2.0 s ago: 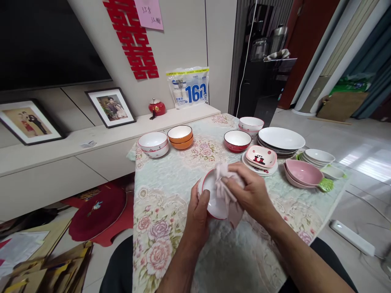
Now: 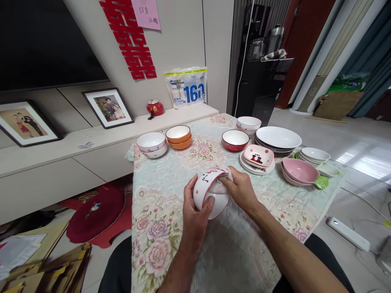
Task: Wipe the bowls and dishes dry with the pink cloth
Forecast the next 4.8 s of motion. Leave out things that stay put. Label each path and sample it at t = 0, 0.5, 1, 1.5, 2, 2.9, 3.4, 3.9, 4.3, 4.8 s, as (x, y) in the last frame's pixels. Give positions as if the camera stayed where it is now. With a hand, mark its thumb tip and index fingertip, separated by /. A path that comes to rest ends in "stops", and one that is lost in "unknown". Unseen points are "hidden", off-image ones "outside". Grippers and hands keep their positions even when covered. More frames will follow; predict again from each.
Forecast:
pink cloth: (221, 184) (216, 177) (224, 174) (222, 175) (227, 173) (212, 216) (230, 193) (218, 165) (202, 183) (228, 186)
white bowl with red rim and pattern: (211, 194) (209, 197) (211, 192) (207, 193) (202, 187) (209, 188) (205, 188) (211, 192) (199, 192) (219, 195)
left hand: (214, 195)/(197, 177) (211, 195)/(194, 177) (214, 195)/(197, 176) (209, 194)/(192, 177) (192, 183)/(191, 177) (204, 191)/(194, 177) (188, 185)/(192, 176) (192, 185)/(203, 180) (187, 186)/(197, 179) (200, 185)/(225, 191)
right hand: (222, 176)/(218, 176) (222, 181)/(211, 174) (224, 178)/(216, 172) (220, 179)/(214, 176) (226, 171)/(225, 168) (204, 200)/(204, 207) (235, 188)/(223, 189) (224, 164)/(214, 165) (208, 200)/(200, 186) (227, 174)/(230, 189)

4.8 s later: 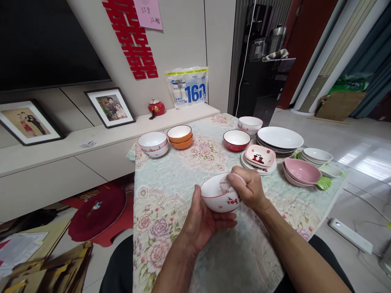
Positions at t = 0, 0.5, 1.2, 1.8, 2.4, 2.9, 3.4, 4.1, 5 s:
pink cloth: (230, 186) (237, 169) (198, 188) (207, 171) (224, 160) (209, 166) (218, 210) (226, 208) (226, 208)
white bowl with red rim and pattern: (221, 195) (231, 196) (217, 193) (207, 190) (212, 183) (198, 183) (192, 177) (213, 169) (236, 134)
left hand: (201, 184)/(226, 191) (226, 216)/(223, 193) unknown
right hand: (228, 174)/(232, 188) (235, 159)/(237, 172) (205, 201)/(195, 194) (215, 179)/(205, 169) (231, 162)/(220, 159) (213, 183)/(205, 171) (218, 198)/(218, 200) (225, 179)/(227, 187) (240, 141)/(239, 143)

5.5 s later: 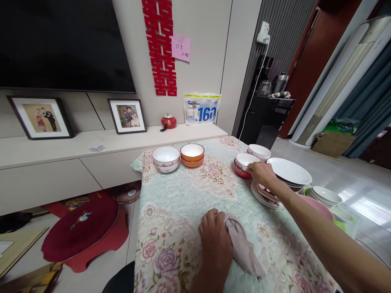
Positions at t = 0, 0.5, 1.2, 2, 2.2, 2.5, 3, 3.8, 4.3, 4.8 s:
pink cloth: (242, 243) (242, 243) (242, 243) (242, 243) (231, 238) (254, 239) (226, 212) (219, 220) (216, 223) (223, 220)
orange bowl with white inside: (192, 152) (192, 152) (199, 144) (216, 199) (214, 199) (219, 202) (235, 214) (220, 205) (219, 208) (220, 202)
left hand: (218, 228)/(225, 216) (222, 227)/(226, 217) (222, 227)/(225, 214) (213, 206)/(207, 195) (212, 205)/(205, 195) (218, 208)/(207, 191) (238, 224)/(226, 197) (213, 205)/(209, 194) (212, 207)/(205, 193) (222, 211)/(205, 194)
right hand: (250, 168)/(251, 171) (203, 160)/(199, 158) (202, 154)/(201, 158) (233, 220)/(229, 223) (244, 250)/(234, 247) (257, 237)/(243, 232) (235, 217)/(228, 216) (234, 227)/(223, 229) (229, 230)/(218, 230) (222, 228)/(220, 228)

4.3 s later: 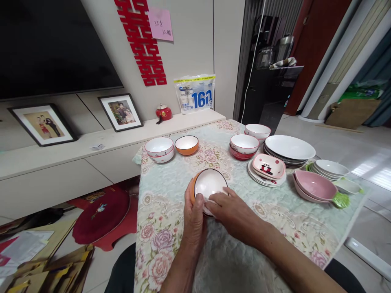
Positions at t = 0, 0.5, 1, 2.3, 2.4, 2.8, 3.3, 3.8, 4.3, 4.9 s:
left hand: (198, 190)/(194, 178) (206, 193)/(195, 179) (204, 192)/(197, 178) (203, 191)/(196, 177) (207, 193)/(195, 177) (192, 188)/(202, 180) unknown
right hand: (219, 210)/(208, 211) (210, 209)/(208, 209) (217, 208)/(210, 210) (220, 209)/(214, 212) (213, 210)/(213, 213) (223, 205)/(213, 208) (218, 212)/(210, 211) (214, 215)/(207, 213) (212, 215)/(207, 214) (215, 211)/(212, 214)

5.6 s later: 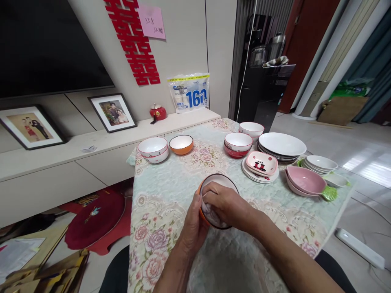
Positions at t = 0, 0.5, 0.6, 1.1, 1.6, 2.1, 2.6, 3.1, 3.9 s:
pink cloth: (211, 212) (213, 212) (209, 203) (214, 203) (212, 179) (227, 192) (211, 189) (222, 193) (221, 182)
orange bowl with white inside: (218, 200) (218, 200) (218, 200) (216, 199) (222, 211) (217, 201) (221, 215) (211, 201) (212, 203)
right hand: (212, 203)/(207, 209) (213, 211)/(210, 211) (211, 204)/(207, 205) (216, 204)/(209, 202) (218, 183)/(210, 178) (222, 181)/(223, 184) (216, 190)/(209, 187) (219, 182)/(222, 185) (220, 181)/(216, 179)

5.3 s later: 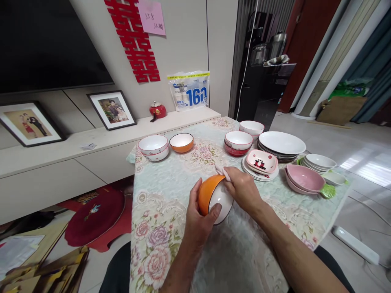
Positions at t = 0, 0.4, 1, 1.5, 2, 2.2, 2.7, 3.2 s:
pink cloth: (224, 174) (221, 181) (225, 177) (211, 191) (212, 209) (209, 193) (209, 205) (207, 206)
orange bowl with white inside: (216, 199) (209, 198) (198, 189) (212, 196) (212, 195) (211, 196) (210, 191) (205, 191)
left hand: (219, 202)/(201, 180) (210, 200)/(193, 180) (184, 186)/(187, 177) (204, 193)/(203, 179) (202, 192)/(198, 180) (204, 192)/(200, 181) (200, 193)/(195, 180) (187, 188)/(199, 184)
right hand: (223, 179)/(220, 178) (219, 179)/(217, 178) (225, 173)/(224, 178) (218, 187)/(213, 188) (212, 200)/(211, 205) (212, 192)/(211, 194) (206, 203)/(202, 203) (212, 212)/(210, 213)

